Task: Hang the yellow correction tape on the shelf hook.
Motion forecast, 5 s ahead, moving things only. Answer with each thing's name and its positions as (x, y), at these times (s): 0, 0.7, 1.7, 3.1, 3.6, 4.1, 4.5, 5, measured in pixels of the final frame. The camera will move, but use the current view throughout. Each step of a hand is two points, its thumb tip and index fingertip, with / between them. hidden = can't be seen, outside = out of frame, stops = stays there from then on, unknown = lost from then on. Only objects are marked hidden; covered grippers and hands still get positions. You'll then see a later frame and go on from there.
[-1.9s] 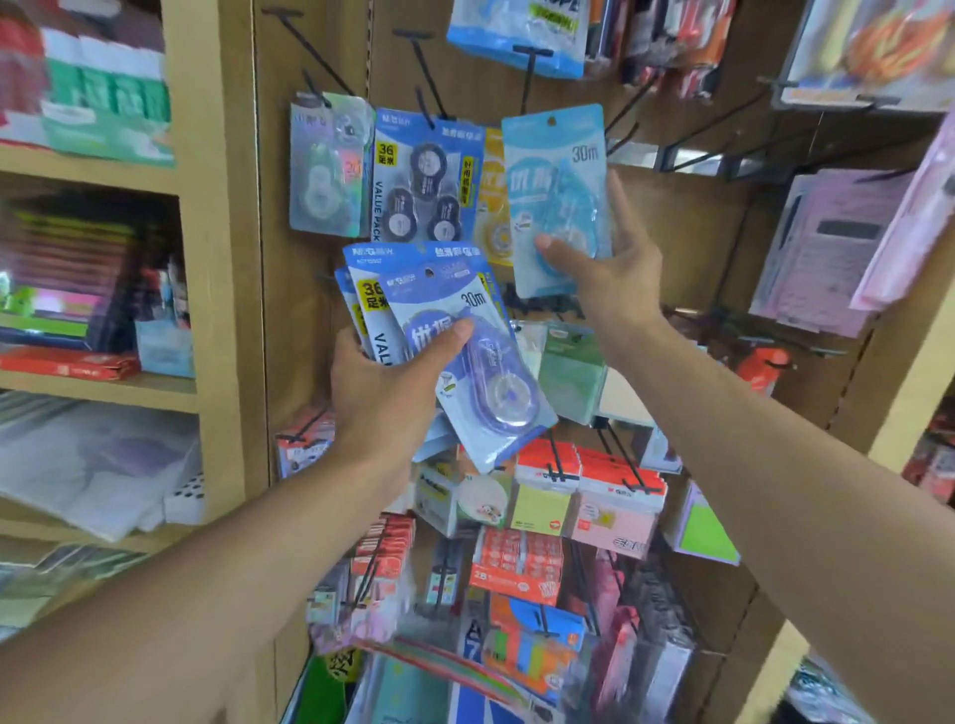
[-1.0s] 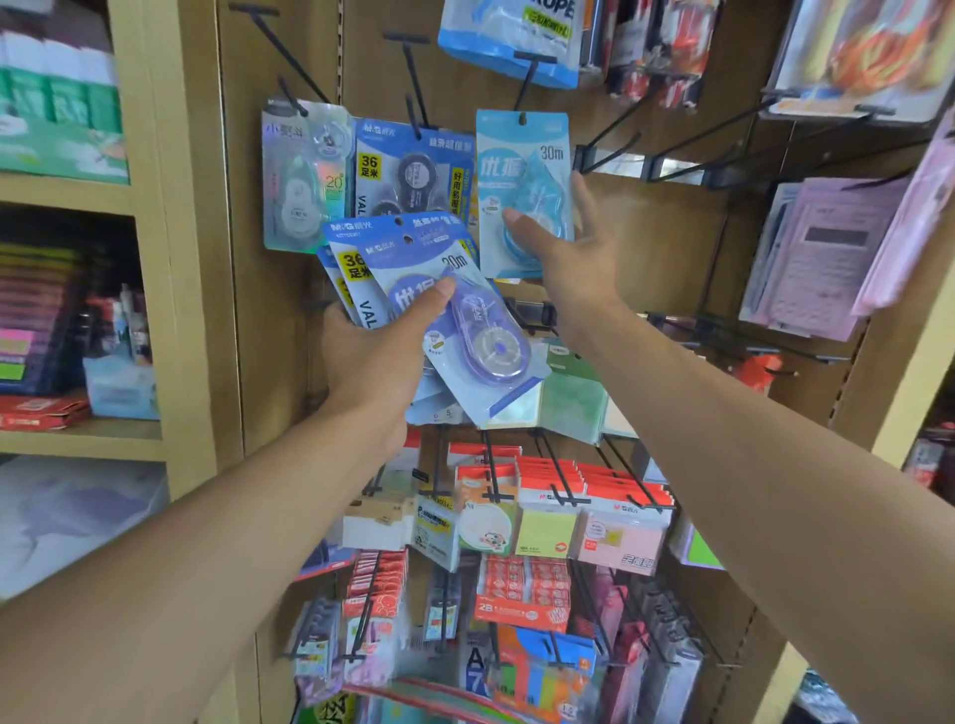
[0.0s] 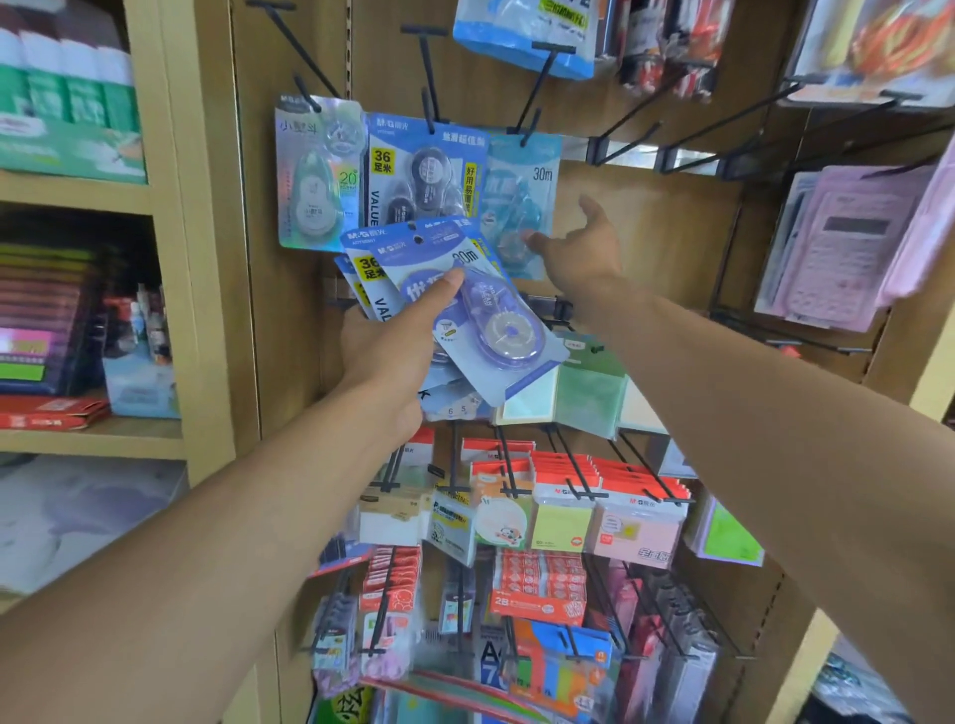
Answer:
purple 30m correction tape pack: (472, 311) (551, 310) (555, 170) (529, 185) stops
blue correction tape value pack: (372, 276) (503, 353) (505, 344) (475, 361) (679, 372) (667, 348) (457, 338) (398, 163)
blue correction tape value pack: (351, 281) (407, 308) (390, 314) hidden (519, 347) (484, 340) (354, 401) (322, 402)
left hand: (471, 270)/(440, 285) (535, 283)/(480, 302) (491, 306)/(449, 320) (469, 326)/(435, 333) (576, 314)/(541, 316) (522, 347)/(543, 348) (376, 335)/(399, 342) (355, 401)/(333, 376)
right hand: (523, 227)/(579, 201) (556, 342)/(561, 297) (555, 191)/(590, 153) (528, 254)/(536, 230) (646, 379)/(658, 346) (637, 363)/(659, 332) (478, 356)/(511, 320) (419, 213)/(492, 165)

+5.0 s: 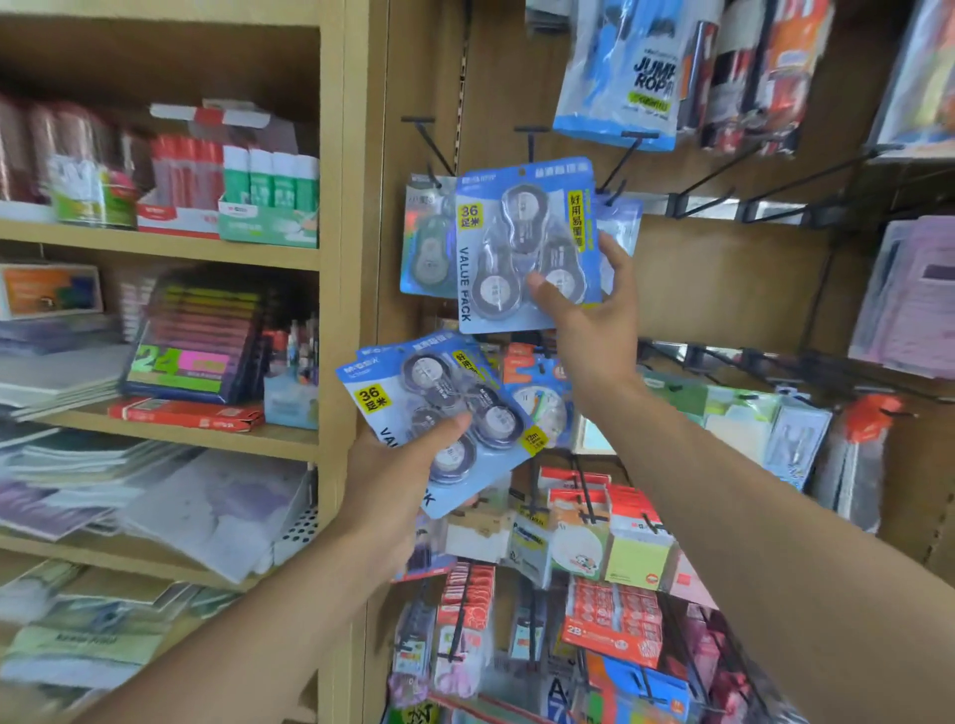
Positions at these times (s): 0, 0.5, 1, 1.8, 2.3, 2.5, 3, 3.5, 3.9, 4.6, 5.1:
blue correction tape value pack: (525, 245) (521, 234) (516, 247) (557, 243) (557, 243) (557, 243) hidden hidden hidden hidden hidden
blue correction tape value pack: (442, 418) (422, 393) (417, 384) (495, 377) (555, 361) (555, 298) (539, 230) (526, 246) (522, 250) hidden hidden
blue correction tape value pack: hidden (347, 326) (352, 306) (431, 311) (475, 385) (477, 409) (448, 382) (445, 388) (448, 389) (532, 268) (530, 242)
left hand: (469, 419)/(450, 398) (447, 400)/(429, 379) (442, 392)/(424, 371) (519, 390)/(497, 369) (519, 396)/(506, 389) (480, 409)/(464, 401) (439, 380)/(429, 374) (436, 387)/(428, 382) (439, 387)/(432, 384) (531, 270)/(502, 274) (522, 273)/(471, 235)
right hand: (526, 272)/(586, 233) (523, 250)/(591, 217) (524, 251)/(585, 230) (528, 339)/(539, 329) (587, 378)/(601, 342) (575, 319)/(614, 265) (554, 249)/(583, 214) (543, 260)/(570, 230) (534, 263)/(564, 236) (555, 280)/(593, 232) (537, 245)/(591, 207)

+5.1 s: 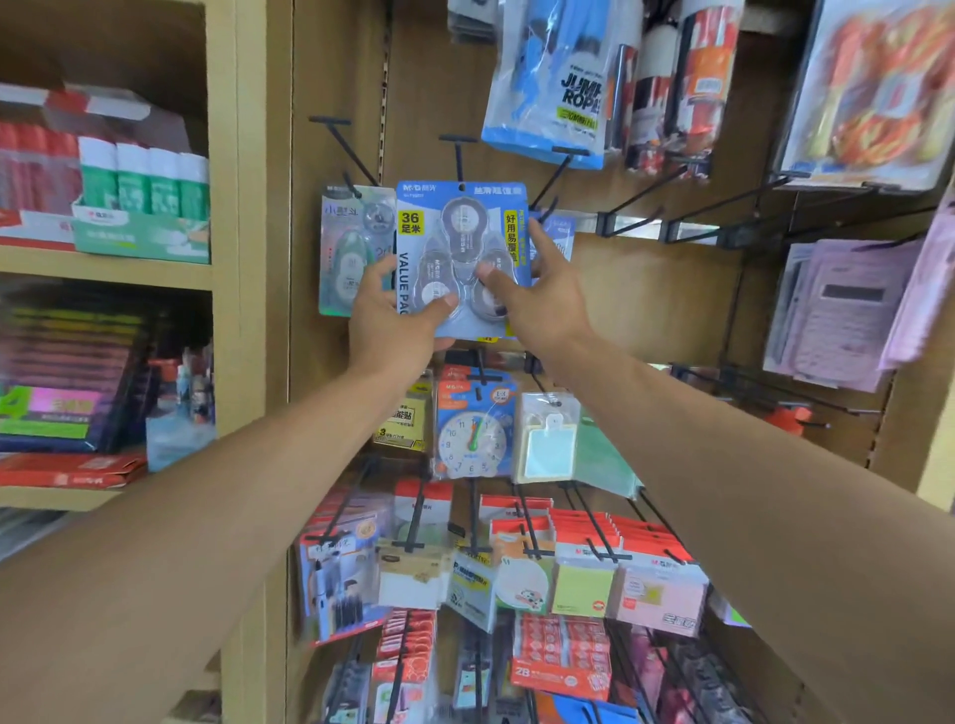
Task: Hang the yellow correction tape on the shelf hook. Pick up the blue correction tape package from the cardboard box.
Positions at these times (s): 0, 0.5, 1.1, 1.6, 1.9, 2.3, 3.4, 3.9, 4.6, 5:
left hand: (454, 293)/(396, 252) (442, 286)/(385, 247) (441, 280)/(391, 240) (438, 289)/(392, 258) (454, 322)/(411, 278) (433, 332)/(394, 269) outside outside outside outside
right hand: (468, 263)/(524, 224) (470, 263)/(525, 221) (471, 257)/(523, 223) (469, 272)/(494, 240) (469, 284)/(487, 241) (475, 287)/(491, 255) outside outside outside outside

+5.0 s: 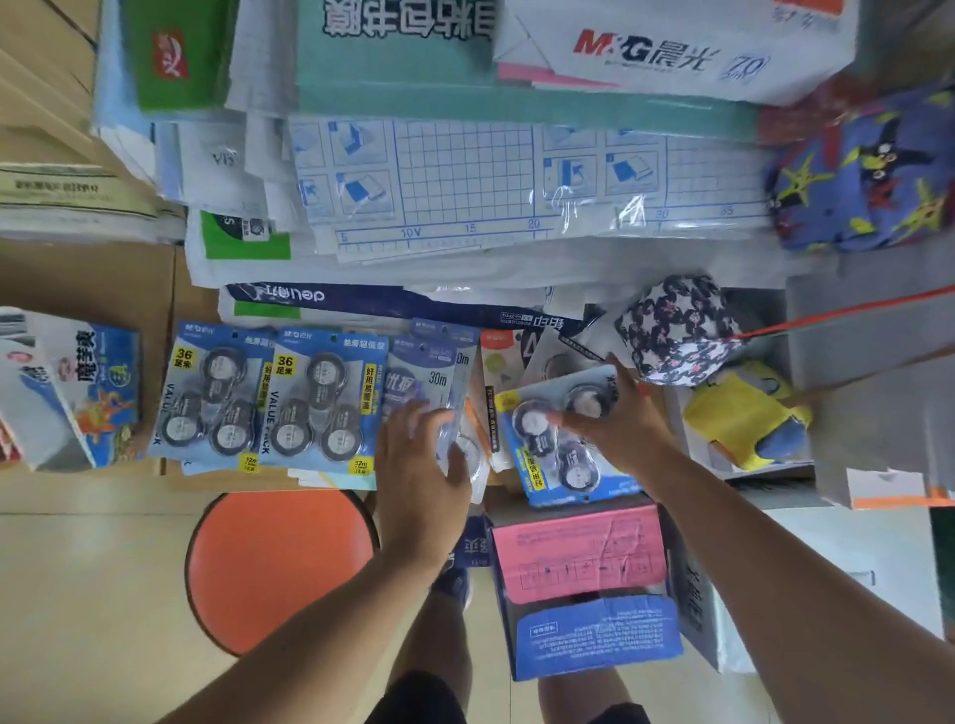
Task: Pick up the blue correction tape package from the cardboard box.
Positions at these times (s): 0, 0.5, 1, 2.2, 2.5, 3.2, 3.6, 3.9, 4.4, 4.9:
blue correction tape value pack: (570, 436) (561, 433) (541, 433) (315, 406) (287, 401) (313, 391) (290, 392) (280, 410) (266, 436) (287, 441)
blue correction tape value pack: (210, 396) (210, 396) (210, 396) (224, 394) (219, 407) (226, 410) (220, 413) (196, 426) hidden hidden
left hand: (454, 450)/(450, 417) (533, 450)/(493, 437) (499, 453)/(479, 458) (208, 393)/(186, 411) (212, 420)/(196, 425) (207, 419)/(188, 406) (209, 429)/(190, 414) (205, 435)/(201, 414) (279, 446)/(259, 432) (298, 446)/(274, 439)
right hand: (551, 415)/(597, 363) (566, 384)/(609, 400) (583, 405)/(598, 398) (328, 431)/(360, 410) (304, 429)/(324, 421) (339, 416)/(354, 432) (317, 418)/(341, 405) (312, 440)/(339, 402) (417, 406)/(472, 377) (396, 406)/(442, 390)

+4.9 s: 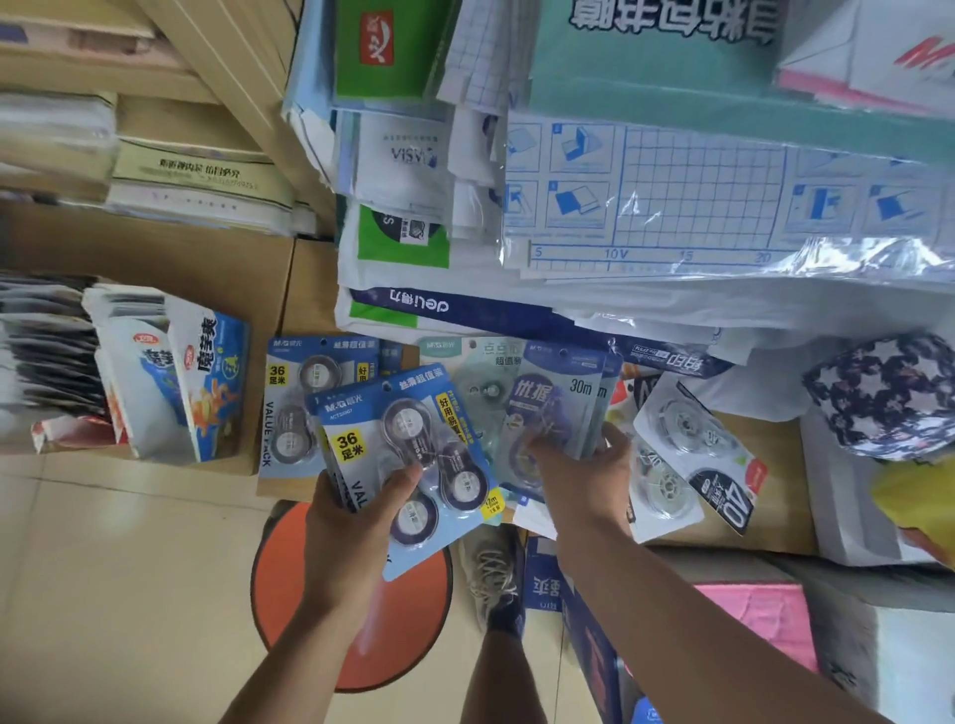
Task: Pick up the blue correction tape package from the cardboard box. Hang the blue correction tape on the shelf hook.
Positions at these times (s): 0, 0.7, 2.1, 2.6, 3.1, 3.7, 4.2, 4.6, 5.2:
blue correction tape value pack: (413, 463) (533, 526) hidden hidden hidden hidden hidden hidden hidden
purple 30m correction tape pack: (549, 418) (745, 522) hidden hidden hidden hidden hidden hidden hidden
purple 30m correction tape pack: (606, 391) (601, 447) hidden hidden hidden hidden hidden hidden hidden
left hand: (423, 469)/(390, 456) (591, 547)/(556, 512) unknown
right hand: (525, 436)/(566, 422) (748, 601)/(697, 530) unknown

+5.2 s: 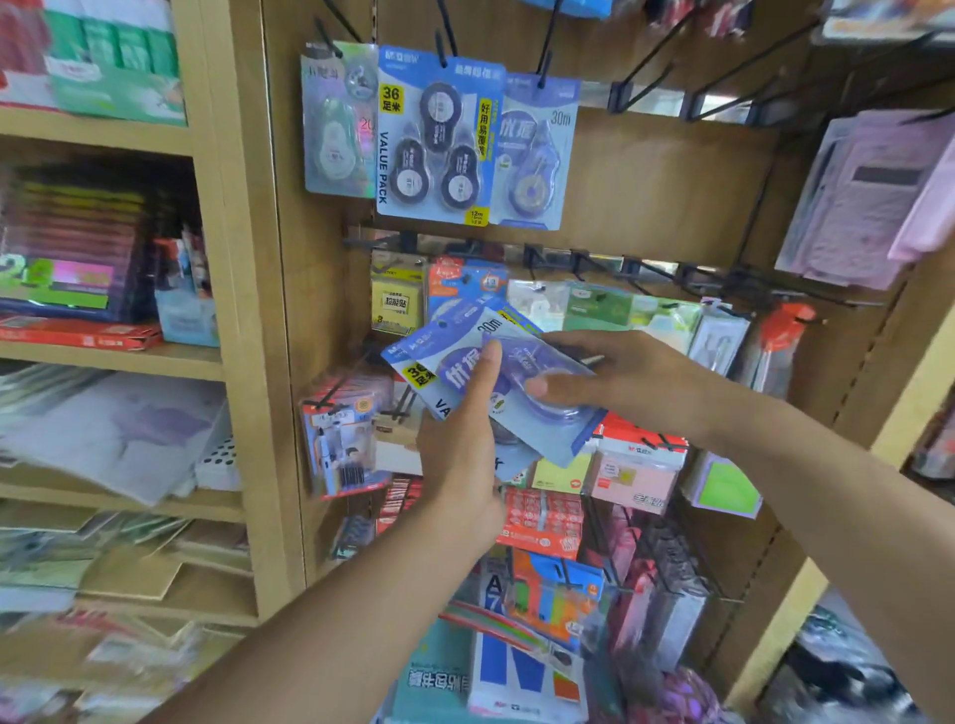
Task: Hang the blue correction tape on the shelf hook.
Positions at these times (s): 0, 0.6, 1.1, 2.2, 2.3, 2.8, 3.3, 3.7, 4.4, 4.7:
blue correction tape value pack: (422, 376) (466, 405) (386, 313) (451, 314) (443, 327) (432, 344) (512, 364) (460, 193) (429, 122) (434, 134)
blue correction tape value pack: hidden hidden hidden hidden hidden hidden (412, 397) (398, 391) (345, 349) (365, 344)
purple 30m correction tape pack: (519, 381) (571, 227) (555, 123) (539, 148) (534, 150) (540, 134) stops
left hand: (502, 342)/(495, 365) (472, 391)/(456, 383) (393, 299)/(378, 289) (452, 306)/(441, 289) (442, 321)/(434, 300) (446, 341)/(427, 329) (469, 364)/(457, 366) (407, 377)/(382, 371) (344, 342)/(329, 326) (359, 340)/(347, 324)
right hand: (528, 387)/(525, 366) (574, 257)/(600, 203) (547, 136)/(592, 101) (532, 172)/(569, 140) (529, 180)/(563, 153) (463, 329)/(489, 281) (540, 370)/(572, 326) (461, 209)/(518, 156) (432, 118)/(476, 95) (434, 124)/(481, 101)

